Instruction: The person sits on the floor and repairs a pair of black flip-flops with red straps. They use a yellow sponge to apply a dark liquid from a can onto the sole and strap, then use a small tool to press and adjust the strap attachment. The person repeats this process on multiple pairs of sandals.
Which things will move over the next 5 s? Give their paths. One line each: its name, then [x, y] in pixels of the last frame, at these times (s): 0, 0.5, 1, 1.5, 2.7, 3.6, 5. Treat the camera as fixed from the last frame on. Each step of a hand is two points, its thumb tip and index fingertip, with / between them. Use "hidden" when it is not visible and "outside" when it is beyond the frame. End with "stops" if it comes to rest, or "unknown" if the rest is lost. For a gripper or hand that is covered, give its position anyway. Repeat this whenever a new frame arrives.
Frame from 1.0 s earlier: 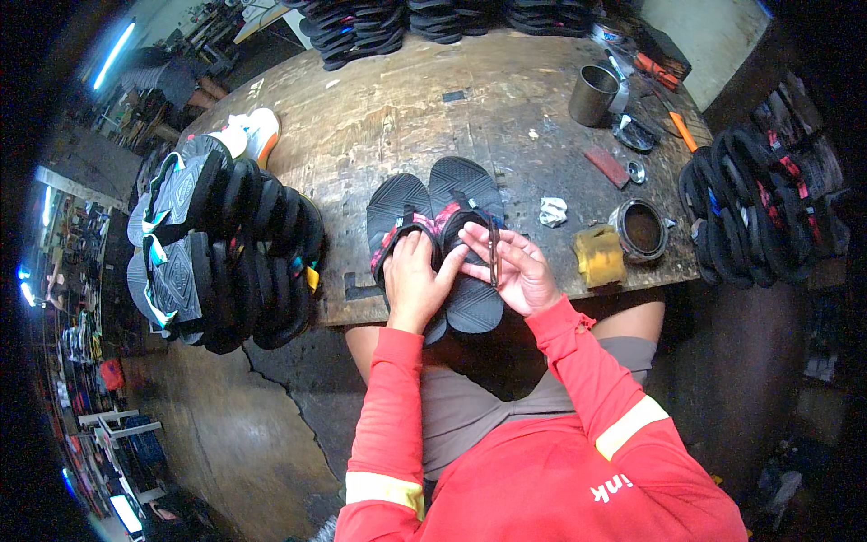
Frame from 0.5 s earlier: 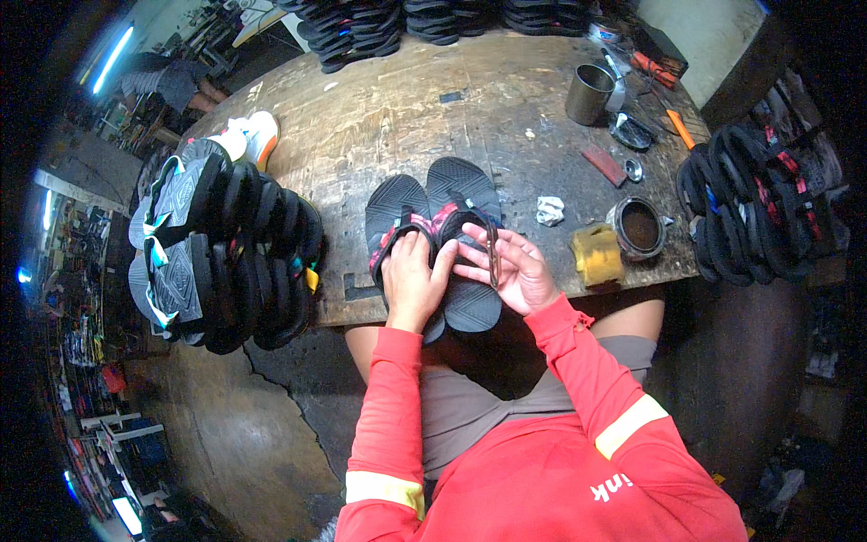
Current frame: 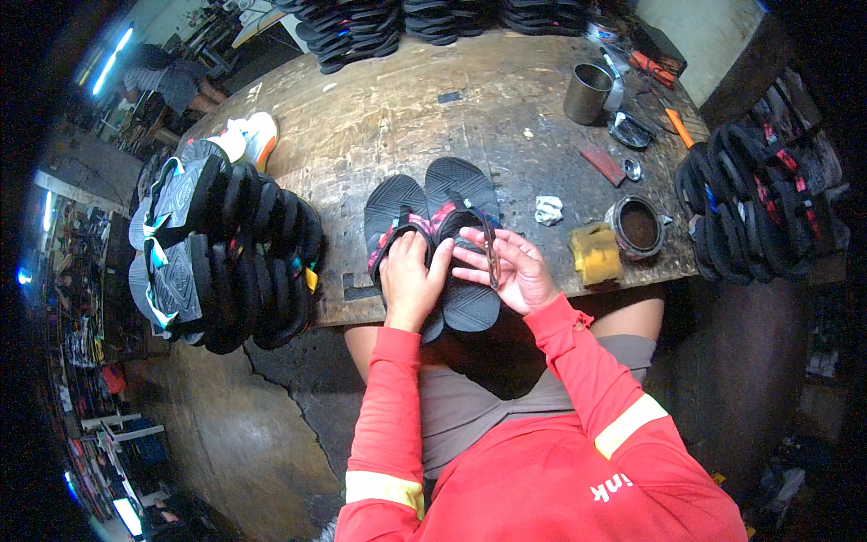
black flip-flop with red straps: [402, 247] [402, 247] [401, 248] [401, 247] [402, 247] [423, 255] [423, 258]
yellow sponge: [595, 253] [595, 253] [595, 253] [595, 253] [595, 253] [573, 257] [565, 274]
left hand: [447, 244]/[425, 249] [446, 243]/[428, 250] [449, 240]/[427, 250] [449, 241]/[428, 248] [450, 250]/[423, 244] [461, 337]/[447, 290] [479, 359]/[469, 326]
right hand: [501, 244]/[485, 230] [496, 244]/[480, 233] [491, 246]/[474, 237] [492, 247]/[474, 238] [576, 292]/[587, 278] [570, 277]/[588, 238] [564, 295]/[567, 249]

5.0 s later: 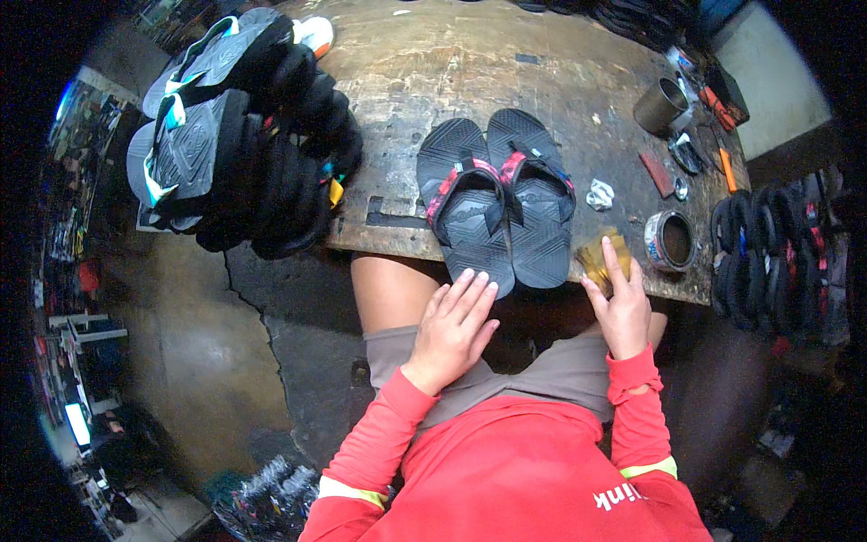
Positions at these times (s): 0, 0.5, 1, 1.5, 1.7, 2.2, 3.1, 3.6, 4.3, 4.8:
black flip-flop with red straps: [463, 203] [462, 207] [460, 227] [456, 226] [457, 225] [458, 225] [454, 229] [454, 229] [457, 230] [475, 222]
black flip-flop with red straps: [532, 196] [532, 196] [545, 184] stops
small metal thread snips: hidden hidden hidden [519, 329] [510, 320] [513, 315] [514, 314] [514, 314] [528, 312] [541, 343]
yellow sponge: [603, 262] [625, 252] stops
left hand: [492, 324]/[494, 286] [471, 309]/[481, 270] [480, 342]/[479, 299] [481, 253]/[475, 234] [480, 253]/[476, 235] [480, 254]/[474, 234] [480, 267]/[475, 247] [480, 265]/[475, 246] [481, 264]/[478, 244] [503, 262]/[494, 245]
right hand: [588, 283]/[608, 239] [571, 305]/[594, 299] [555, 296]/[560, 275] [512, 316]/[509, 307] [517, 308]/[512, 305] [505, 319]/[506, 291] [506, 311]/[505, 302] [508, 309]/[507, 305] [521, 313]/[521, 305] [534, 328]/[530, 322]

